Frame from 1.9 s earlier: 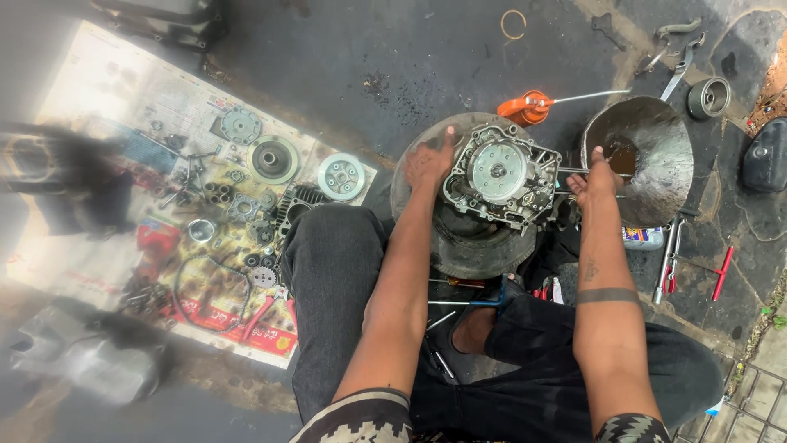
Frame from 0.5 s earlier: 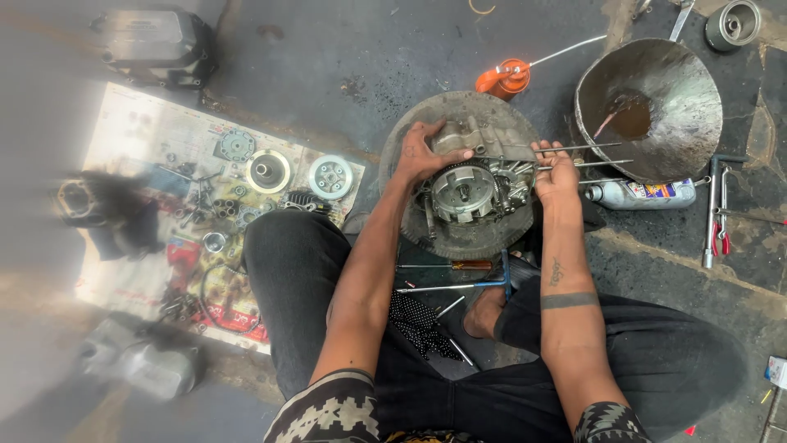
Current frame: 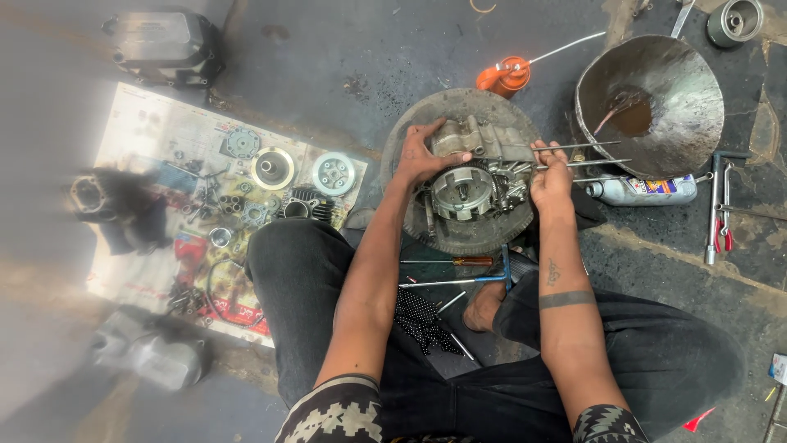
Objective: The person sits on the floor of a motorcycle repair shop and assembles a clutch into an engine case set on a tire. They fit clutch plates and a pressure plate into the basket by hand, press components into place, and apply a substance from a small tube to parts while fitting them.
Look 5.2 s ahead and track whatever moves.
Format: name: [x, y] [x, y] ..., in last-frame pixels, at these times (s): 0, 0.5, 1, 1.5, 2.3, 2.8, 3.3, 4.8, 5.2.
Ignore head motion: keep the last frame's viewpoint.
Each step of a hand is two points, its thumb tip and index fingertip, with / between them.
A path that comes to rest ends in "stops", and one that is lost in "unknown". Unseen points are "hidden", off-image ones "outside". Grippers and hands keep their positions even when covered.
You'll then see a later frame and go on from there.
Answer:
left hand: [470, 160]/[442, 118] [442, 156]/[436, 153] [465, 222]/[452, 189] [467, 222]/[457, 190] [472, 218]/[456, 192] [466, 219]/[453, 196] [461, 211]/[451, 205] [464, 211]/[455, 202] [465, 210]/[459, 201]
right hand: [543, 154]/[551, 139] [529, 178]/[533, 174] [475, 200]/[475, 184] [475, 199]/[471, 187] [474, 200]/[472, 190] [473, 202]/[474, 193] [465, 210]/[473, 201] [465, 205]/[473, 196] [468, 207]/[473, 192]

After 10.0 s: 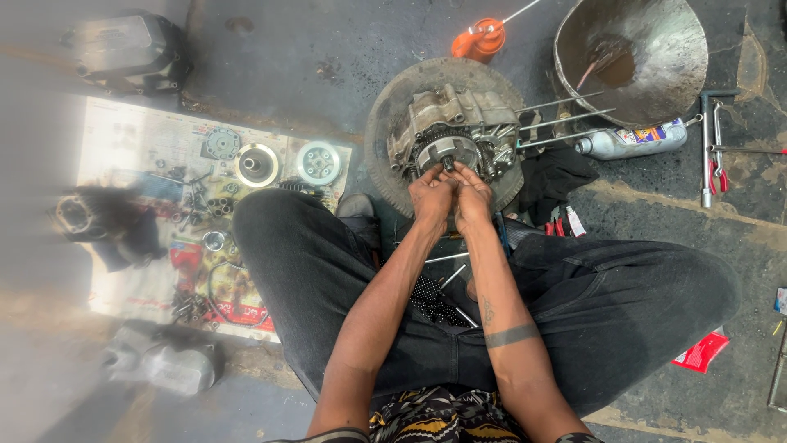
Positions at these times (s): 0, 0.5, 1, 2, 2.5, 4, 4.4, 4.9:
left hand: [453, 182]/[439, 166] [453, 180]/[442, 164] [458, 171]/[451, 153] [460, 176]/[453, 151] [439, 182]/[430, 163] [448, 177]/[444, 169] [440, 170]/[437, 162] [438, 175]/[439, 159]

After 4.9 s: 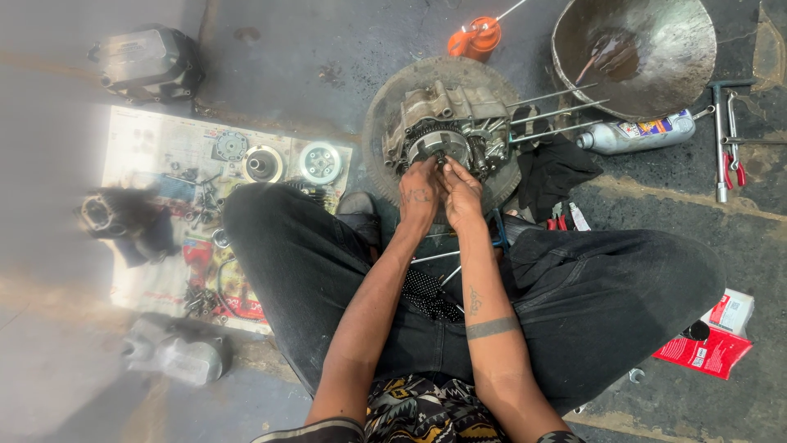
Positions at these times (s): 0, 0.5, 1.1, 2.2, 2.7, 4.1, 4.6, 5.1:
left hand: [431, 172]/[434, 156] [435, 170]/[433, 155] [436, 168]/[433, 161] [435, 159]/[431, 163] [431, 157]/[424, 142] [426, 157]/[424, 147] [438, 161]/[418, 139] [448, 176]/[407, 133]
right hand: [446, 167]/[445, 156] [444, 167]/[443, 157] [443, 168]/[444, 159] [449, 166]/[449, 149] [448, 160]/[459, 150] [467, 170]/[477, 164] [496, 189]/[497, 194] [526, 182]/[557, 162]

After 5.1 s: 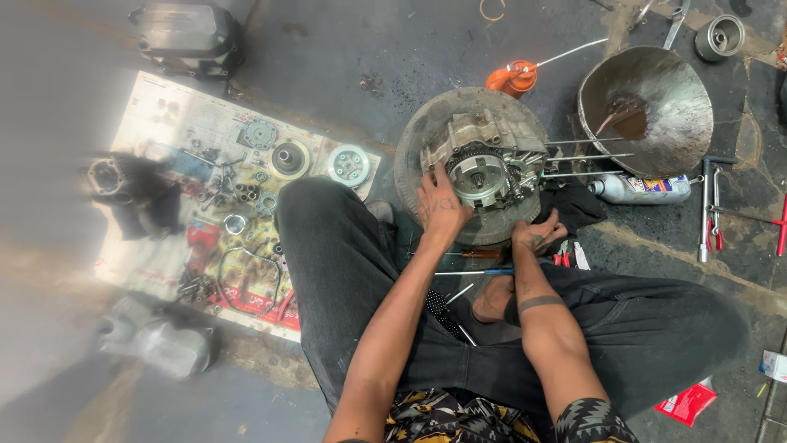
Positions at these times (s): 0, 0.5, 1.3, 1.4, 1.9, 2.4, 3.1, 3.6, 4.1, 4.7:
round silver clutch plate pack: [348, 165] [348, 165] [348, 165] [348, 165] [337, 150] [309, 132] [500, 194] [480, 219] [461, 202] [463, 197]
black rag: [572, 212] [572, 212] [572, 212] [572, 212] [572, 212] [539, 189] [559, 213] stops
left hand: [467, 209]/[436, 161] [497, 321]/[498, 257] [350, 175]/[352, 174] [348, 168]/[349, 168] [336, 150]/[338, 152] [314, 137]/[316, 134] [463, 188]/[460, 180] [452, 223]/[451, 215] [441, 223]/[438, 217] [438, 213]/[435, 206]
right hand: [521, 226]/[551, 214] [532, 215]/[536, 222] [525, 220]/[555, 220] [520, 223]/[549, 221] [518, 231]/[539, 226] [545, 192]/[570, 193] [501, 209]/[505, 191] [471, 237]/[484, 231] [462, 227]/[470, 224] [462, 220]/[470, 222]

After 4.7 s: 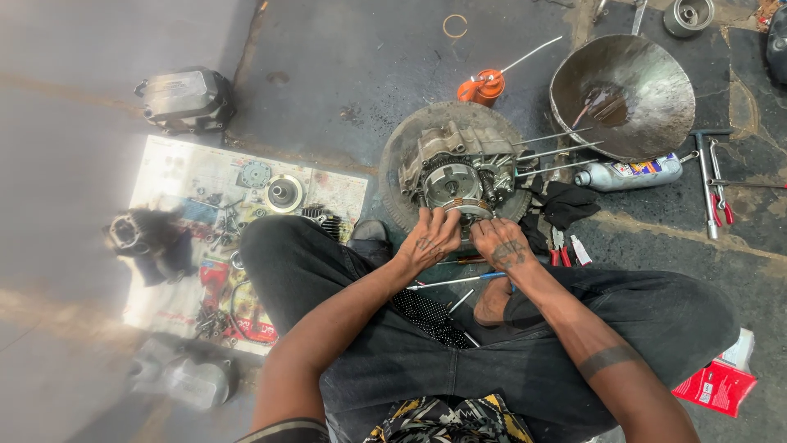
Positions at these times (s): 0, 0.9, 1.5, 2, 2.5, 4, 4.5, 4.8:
round silver clutch plate pack: [465, 213] [461, 204] [459, 198] [462, 196] [462, 192] [459, 199] [449, 266] [423, 322]
left hand: [446, 232]/[443, 225] [445, 221]/[447, 214] [443, 219]/[444, 213] [446, 214]/[445, 210] [444, 212]/[446, 205] [450, 220]/[448, 211] [435, 283]/[434, 270] [422, 302]/[426, 296]
right hand: [474, 234]/[482, 234] [472, 219]/[478, 220] [469, 216]/[477, 218] [467, 216]/[474, 217] [467, 214]/[474, 215] [460, 236]/[468, 227] [454, 292]/[460, 283] [433, 323]/[439, 312]

